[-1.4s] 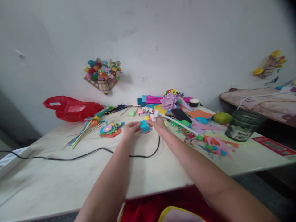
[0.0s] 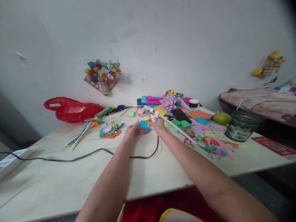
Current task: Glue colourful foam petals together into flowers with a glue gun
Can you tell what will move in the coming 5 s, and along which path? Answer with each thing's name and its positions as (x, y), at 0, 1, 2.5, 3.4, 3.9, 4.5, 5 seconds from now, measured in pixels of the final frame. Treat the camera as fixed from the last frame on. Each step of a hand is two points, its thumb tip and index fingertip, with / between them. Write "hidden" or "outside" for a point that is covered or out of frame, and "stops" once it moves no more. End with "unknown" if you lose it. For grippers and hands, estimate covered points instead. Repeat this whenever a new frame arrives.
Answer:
blue foam flower: (143, 124) (138, 123) stops

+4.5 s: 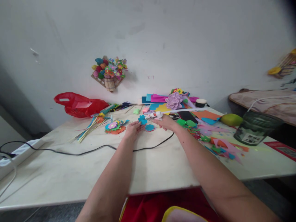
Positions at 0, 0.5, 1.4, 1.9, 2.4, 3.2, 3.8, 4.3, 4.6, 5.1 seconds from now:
white glue gun: (156, 115) (157, 114) (141, 127) (141, 132) stops
blue foam flower: (142, 120) (142, 119) (133, 112) (139, 114) (142, 115) (146, 119) (147, 119) stops
left hand: (141, 123)/(142, 122) (141, 122)/(141, 122) (131, 116)/(130, 116) (138, 118)/(137, 118) (140, 119)/(140, 118) (145, 120)/(144, 119) (146, 120)/(144, 120) (146, 120)/(146, 120) (147, 120)/(147, 120) (148, 120)/(148, 119)
right hand: (151, 120)/(154, 122) (153, 118)/(156, 122) (146, 131)/(143, 126) (150, 124)/(150, 125) (158, 126)/(158, 127) (157, 117)/(156, 118) (155, 114)/(155, 118) (152, 115)/(152, 116) (150, 117)/(149, 117) (150, 118)/(147, 117)

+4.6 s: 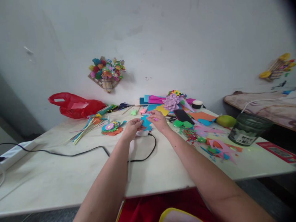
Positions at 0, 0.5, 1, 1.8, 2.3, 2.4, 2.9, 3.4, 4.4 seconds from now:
right hand: (147, 118)/(146, 118) (147, 119)/(145, 119) (148, 118)/(147, 117) (147, 119)/(147, 120) (150, 117)/(149, 121) (149, 118)/(150, 122) stops

